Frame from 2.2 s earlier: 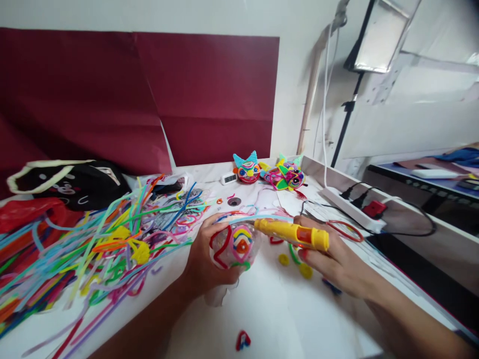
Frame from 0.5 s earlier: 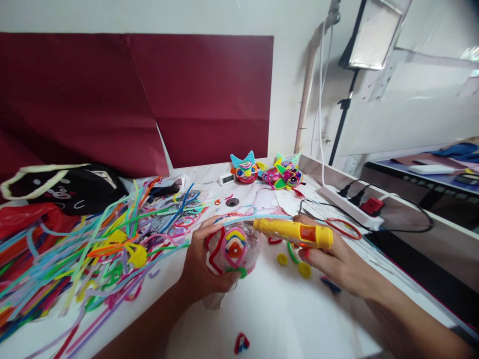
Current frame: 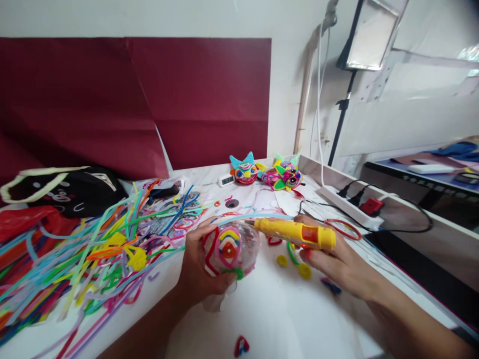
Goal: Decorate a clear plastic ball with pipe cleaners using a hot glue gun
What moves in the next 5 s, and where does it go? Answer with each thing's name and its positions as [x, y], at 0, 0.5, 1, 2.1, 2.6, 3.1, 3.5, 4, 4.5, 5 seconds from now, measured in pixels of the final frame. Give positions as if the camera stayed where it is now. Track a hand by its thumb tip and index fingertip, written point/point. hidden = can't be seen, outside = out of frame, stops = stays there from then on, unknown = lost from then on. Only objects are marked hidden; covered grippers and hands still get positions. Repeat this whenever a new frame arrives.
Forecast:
clear plastic ball decorated with pipe cleaners: [231, 250] [230, 249] [229, 249] [222, 238] [214, 233] [221, 244] [219, 243] [221, 238] stops
yellow hot glue gun: [299, 234] [299, 235] [299, 235] [294, 249] [268, 286] [268, 295] stops
light blue pipe cleaner: [271, 215] [272, 212] [272, 212] [267, 195] [257, 188] [253, 208] [253, 217] [251, 222] [251, 223] [249, 226]
left hand: [238, 274]/[215, 229] [236, 273]/[211, 227] [234, 273]/[208, 228] [218, 257]/[195, 221] [216, 251]/[187, 219] [229, 271]/[197, 227] [226, 265]/[194, 224] [215, 259]/[190, 225] [209, 256]/[192, 226] [206, 254]/[193, 226]
right hand: [301, 254]/[298, 251] [301, 254]/[305, 252] [301, 254]/[303, 251] [306, 269]/[294, 254] [288, 298]/[273, 284] [265, 223]/[250, 208] [270, 224]/[249, 221] [264, 233]/[245, 228] [260, 234]/[245, 227] [254, 241]/[245, 224]

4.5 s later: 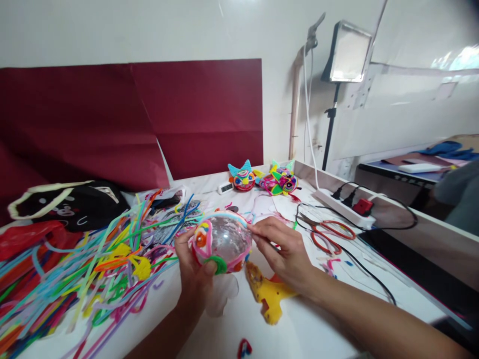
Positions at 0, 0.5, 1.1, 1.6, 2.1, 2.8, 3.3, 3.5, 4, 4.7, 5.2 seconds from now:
clear plastic ball decorated with pipe cleaners: [222, 242] [221, 242] [226, 244] [231, 242] [235, 240] [233, 244] [232, 248] [230, 245] [231, 241] [229, 242] [229, 244]
left hand: [212, 259]/[195, 232] [210, 257]/[196, 233] [215, 259]/[200, 237] [224, 255]/[204, 236] [231, 254]/[210, 239] [234, 262]/[208, 242] [237, 278]/[202, 245] [234, 272]/[202, 243] [229, 261]/[201, 242] [230, 267]/[200, 244] [231, 271]/[200, 246]
right hand: [258, 237]/[244, 231] [253, 243]/[244, 228] [239, 271]/[248, 227] [244, 263]/[246, 226] [249, 259]/[247, 225] [250, 261]/[247, 225] [253, 269]/[251, 228] [250, 266]/[248, 225] [246, 262]/[250, 221] [249, 262]/[253, 227] [251, 265]/[252, 228]

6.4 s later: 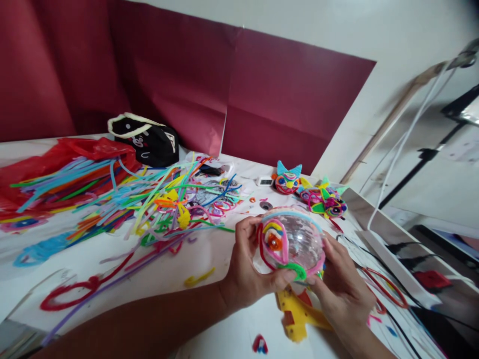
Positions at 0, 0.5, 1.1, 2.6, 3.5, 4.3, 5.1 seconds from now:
clear plastic ball decorated with pipe cleaners: [292, 245] [290, 239] [288, 237] [290, 239] [288, 240] [288, 239] [285, 235]
left hand: [297, 278]/[262, 224] [291, 268]/[263, 229] [285, 254]/[260, 231] [286, 249]/[261, 232] [286, 252]/[267, 216] [281, 250]/[266, 215] [282, 244]/[268, 213]
right hand: [303, 272]/[328, 243] [304, 268]/[325, 236] [303, 262]/[318, 230] [302, 263]/[318, 229] [302, 264]/[315, 231] [304, 267]/[325, 231] [317, 268]/[334, 230]

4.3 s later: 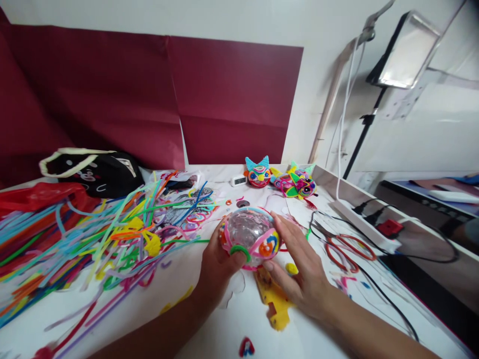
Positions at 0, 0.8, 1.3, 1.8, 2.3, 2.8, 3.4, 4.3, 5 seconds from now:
light blue pipe cleaner: [269, 217] [273, 218] [275, 219] [274, 224] [275, 228] [275, 226] stops
right hand: [268, 261]/[275, 221] [277, 258]/[280, 218] [285, 250]/[278, 222] [292, 242]/[274, 223] [286, 247]/[273, 229] [283, 248]/[272, 230] [276, 257]/[271, 232] [277, 256]/[281, 233] [271, 254]/[276, 234]

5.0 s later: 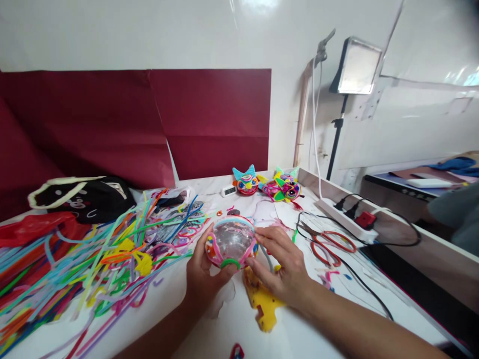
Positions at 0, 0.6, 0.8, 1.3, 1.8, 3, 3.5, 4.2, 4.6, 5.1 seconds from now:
clear plastic ball decorated with pipe cleaners: [232, 243] [233, 245] [233, 245] [233, 246] [234, 247] [238, 245] [237, 247] [241, 243] [246, 242] [246, 244]
light blue pipe cleaner: [252, 229] [247, 227] [245, 227] [243, 229] [244, 229] [245, 226] [243, 227] [242, 220] stops
left hand: [235, 261]/[212, 227] [238, 266]/[217, 228] [237, 267]/[218, 228] [238, 269]/[219, 230] [239, 268]/[219, 230] [231, 267]/[214, 228] [209, 245]/[204, 223] [221, 239]/[222, 226] [227, 242]/[227, 227] [228, 244]/[228, 228]
right hand: [250, 259]/[251, 239] [245, 268]/[249, 228] [245, 268]/[249, 230] [244, 269]/[247, 233] [245, 270]/[249, 232] [246, 264]/[254, 228] [245, 268]/[252, 229] [252, 253]/[253, 221] [258, 244]/[256, 217] [259, 239]/[257, 216]

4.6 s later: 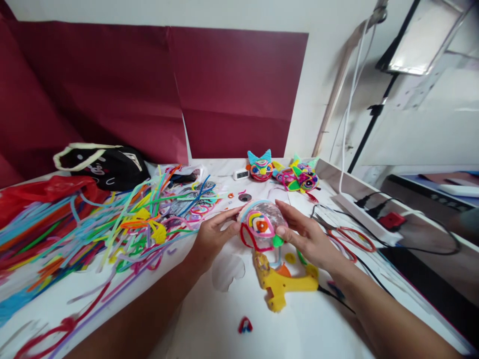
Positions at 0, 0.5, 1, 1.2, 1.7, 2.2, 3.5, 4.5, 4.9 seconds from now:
clear plastic ball decorated with pipe cleaners: [262, 225] [262, 227] [260, 225] [259, 223] [253, 219] [251, 219] [252, 222] [254, 220] [254, 218]
left hand: [243, 222]/[242, 208] [244, 225]/[244, 209] [242, 220]/[241, 209] [240, 219]/[239, 208] [236, 216]/[237, 209] [232, 215]/[236, 209] [236, 222]/[237, 211] stops
right hand: [275, 229]/[273, 202] [278, 224]/[274, 201] [275, 210]/[273, 212] [272, 208]/[270, 210] [269, 202]/[261, 204] [266, 207]/[261, 210] [268, 218]/[263, 208] [269, 218]/[264, 206] [270, 218]/[266, 202]

